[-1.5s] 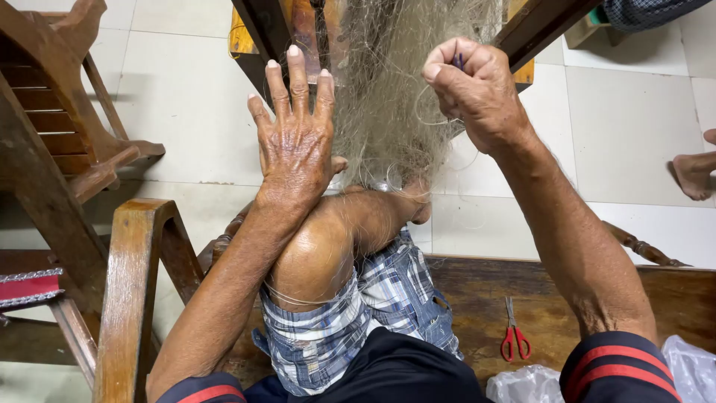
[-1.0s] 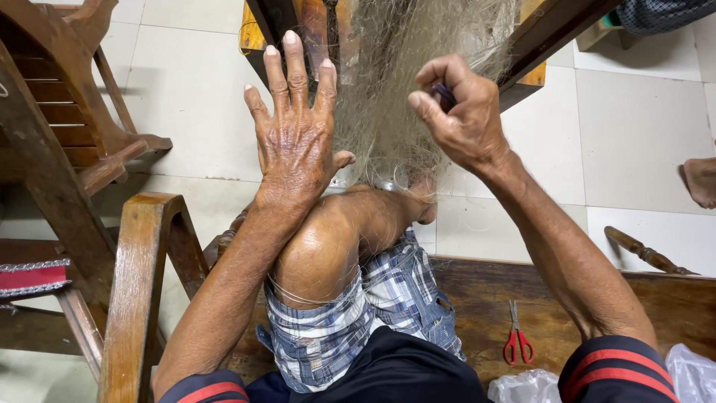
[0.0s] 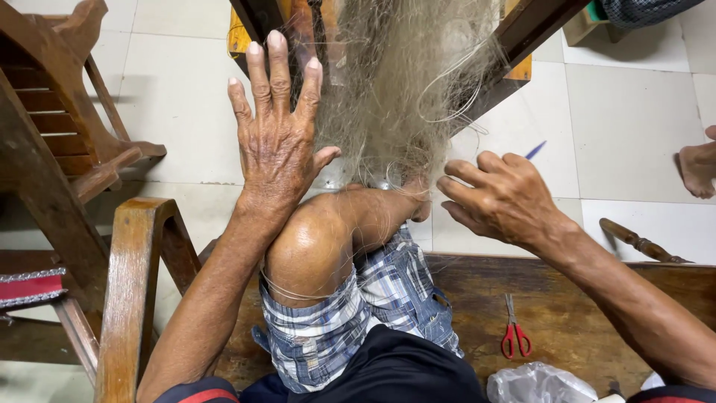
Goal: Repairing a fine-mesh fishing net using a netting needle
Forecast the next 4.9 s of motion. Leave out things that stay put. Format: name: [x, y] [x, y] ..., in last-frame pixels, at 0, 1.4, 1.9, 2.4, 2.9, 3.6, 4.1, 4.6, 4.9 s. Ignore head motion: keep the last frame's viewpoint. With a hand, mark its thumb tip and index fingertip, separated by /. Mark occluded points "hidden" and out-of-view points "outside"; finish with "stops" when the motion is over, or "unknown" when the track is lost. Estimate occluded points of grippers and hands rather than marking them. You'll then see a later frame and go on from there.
blue netting needle: [528, 157] [553, 162] [541, 167] [545, 169] [546, 167] [528, 163] [510, 167] [503, 173] [497, 185]
left hand: [338, 159]/[316, 61] [337, 163]/[334, 75] [335, 130]/[359, 112] [338, 179]/[364, 113] [342, 177]/[328, 117] [337, 178]/[333, 116] [343, 178]/[338, 111] [346, 175]/[335, 109] [347, 171]/[334, 110]
right hand: [443, 201]/[444, 182] [466, 189]/[455, 162] [456, 198]/[448, 173] [463, 198]/[459, 180] [465, 191]/[462, 172] [450, 192]/[444, 168] [437, 196]/[426, 171] [437, 203]/[426, 177] [443, 218]/[439, 192]

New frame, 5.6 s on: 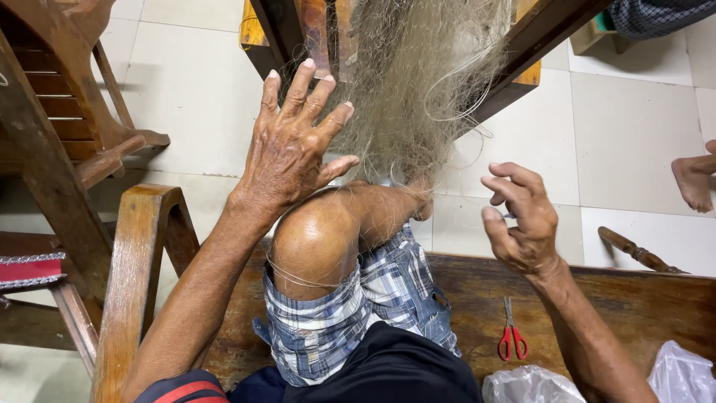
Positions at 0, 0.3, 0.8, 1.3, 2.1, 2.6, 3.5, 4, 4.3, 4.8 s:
blue netting needle: [510, 216] [536, 199] [397, 133] [383, 133] [394, 165] [409, 183] [373, 154] [357, 114] [353, 67] [311, 29]
left hand: [355, 160]/[349, 106] [359, 158]/[346, 109] [364, 150]/[346, 108] [367, 150]/[350, 109] [354, 156]/[354, 116] [389, 178]/[408, 133] [355, 148]/[357, 139] [358, 134]/[357, 135] [355, 98]/[383, 99] [320, 62]/[341, 90]
right hand: [490, 204]/[489, 180] [531, 191]/[517, 182] [392, 149]/[383, 130] [380, 149]/[368, 119] [406, 178]/[395, 157] [389, 184]/[398, 182] [443, 164]/[441, 158] [415, 165]/[414, 165] [398, 173]/[395, 176] [439, 285]/[437, 298]

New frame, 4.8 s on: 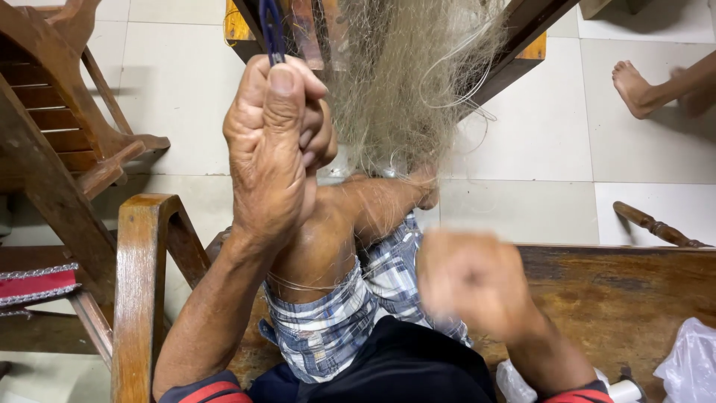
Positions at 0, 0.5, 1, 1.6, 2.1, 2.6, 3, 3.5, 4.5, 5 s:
blue netting needle: [273, 36] [224, 24] [232, 23] hidden hidden hidden hidden hidden [339, 125] [329, 126]
fine-mesh fishing net: [403, 87] [385, 96] [395, 86] [402, 91] [398, 90] [394, 90] [394, 93] [394, 90] [379, 89] [371, 90]
left hand: [285, 72]/[315, 97] [235, 50]/[281, 68] [245, 47]/[292, 73] outside/[140, 15] outside/[105, 37] [55, 21]/[72, 54] [77, 65]/[65, 66] [248, 68]/[237, 92] [353, 138]/[356, 150] [344, 136]/[344, 152]
right hand: [433, 295]/[434, 305] [442, 257]/[467, 262] [363, 170]/[366, 168] [423, 158]/[427, 164] [437, 164]/[439, 172] [433, 163]/[437, 170] [435, 163]/[440, 172] [411, 173]/[415, 176] [400, 126]/[400, 132] [380, 81]/[383, 73]

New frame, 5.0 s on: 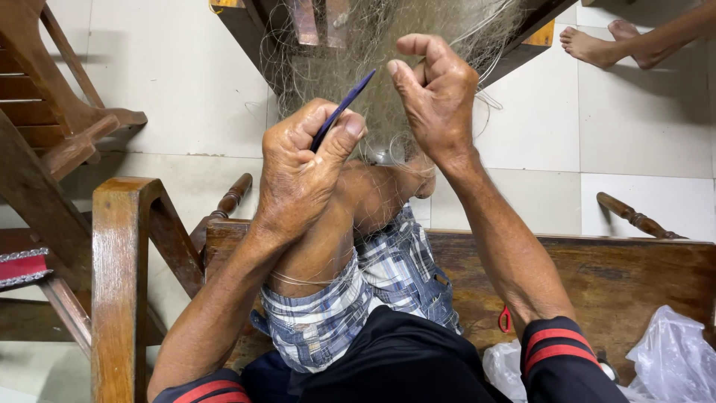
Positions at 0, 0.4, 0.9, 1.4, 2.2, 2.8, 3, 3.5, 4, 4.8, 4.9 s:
blue netting needle: [341, 109] [348, 109] [382, 108] [360, 66] [389, 121] [399, 134] [383, 127] [370, 122] [367, 125] [387, 151] [387, 147]
fine-mesh fishing net: [386, 69] [391, 73] [414, 77] [420, 81] [412, 71] [414, 72] [426, 71] [437, 69] [432, 66] [422, 67] [424, 66]
left hand: [358, 121]/[356, 138] [365, 122]/[363, 136] [401, 123]/[402, 135] [387, 90]/[393, 106] [409, 137]/[409, 148] [419, 150]/[419, 162] [411, 146]/[414, 154] [401, 131]/[401, 141] [394, 131]/[394, 143] [402, 162]/[397, 173] [406, 159]/[402, 171]
right hand: [392, 60]/[397, 50] [412, 83]/[417, 88] [431, 117]/[429, 119] [432, 117]/[426, 116] [436, 137]/[427, 136] [453, 147]/[451, 141] [478, 146]/[474, 139] [524, 157]/[524, 144] [546, 138]/[541, 135] [537, 136]/[530, 131] [530, 136]/[524, 132]

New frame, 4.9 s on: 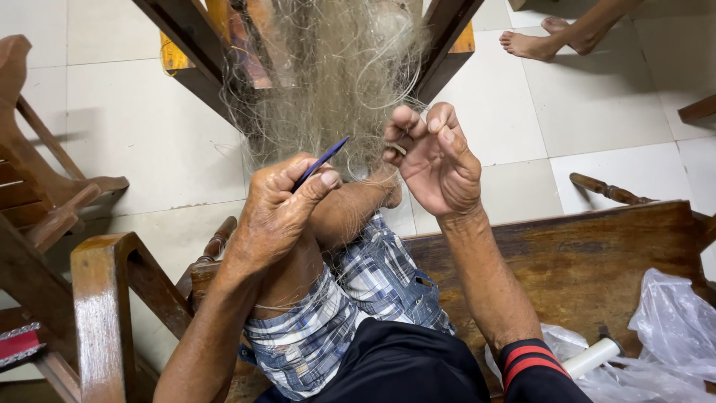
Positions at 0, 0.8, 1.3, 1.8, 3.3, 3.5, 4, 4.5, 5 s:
blue netting needle: [318, 163] [311, 110] [220, 111] [202, 123] [215, 118] [214, 120] [197, 120] [192, 121] [177, 114]
fine-mesh fishing net: [333, 90] [332, 81] [329, 88] [322, 89] [311, 93] [311, 92] [297, 91] [291, 86] [300, 87]
left hand: [336, 170]/[337, 182] [318, 112]/[326, 136] [242, 117]/[260, 133] [220, 129]/[242, 148] [226, 120]/[253, 125] [224, 121]/[250, 125] [210, 121]/[239, 121] [206, 121]/[234, 125] [194, 114]/[223, 120]
right hand: [442, 132]/[435, 129] [369, 160]/[370, 157] [356, 148]/[356, 146] [343, 142]/[345, 132] [340, 142]/[345, 106] [349, 136]/[350, 117] [312, 107]/[321, 57] [289, 90]/[292, 75] [305, 95]/[306, 96]

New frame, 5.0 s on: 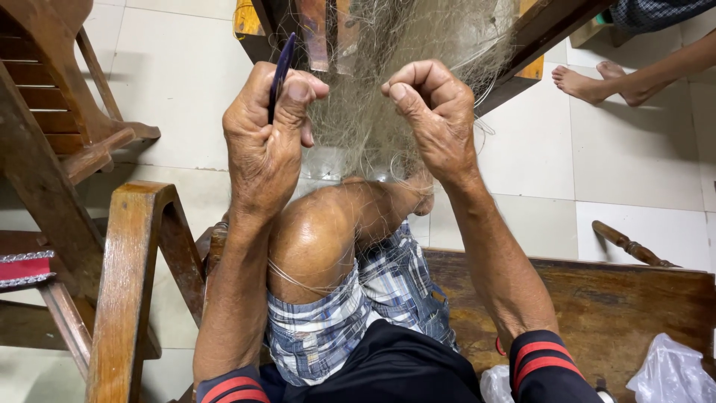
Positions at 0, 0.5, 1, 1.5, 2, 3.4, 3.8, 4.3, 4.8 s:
blue netting needle: [281, 76] [270, 71] [281, 63] [302, 77] [313, 78] [409, 35] [417, 32] [408, 31] [403, 33]
fine-mesh fishing net: [397, 76] [397, 70] [388, 72] [397, 71] [399, 72] [430, 81] [432, 81] [430, 85] [425, 86]
left hand: [300, 80]/[319, 92] [289, 73]/[311, 85] [294, 68]/[308, 83] [312, 85]/[318, 95] [314, 87]/[309, 100] [384, 23]/[378, 40] [388, 20]/[390, 30] [355, 28]/[375, 39] [376, 27]/[379, 30]
right hand: [393, 85]/[391, 86] [398, 90]/[398, 87] [403, 94]/[405, 94] [411, 111]/[412, 98] [434, 94]/[436, 77] [447, 103]/[458, 66] [453, 104]/[464, 71] [451, 103]/[456, 76] [451, 100]/[453, 75]

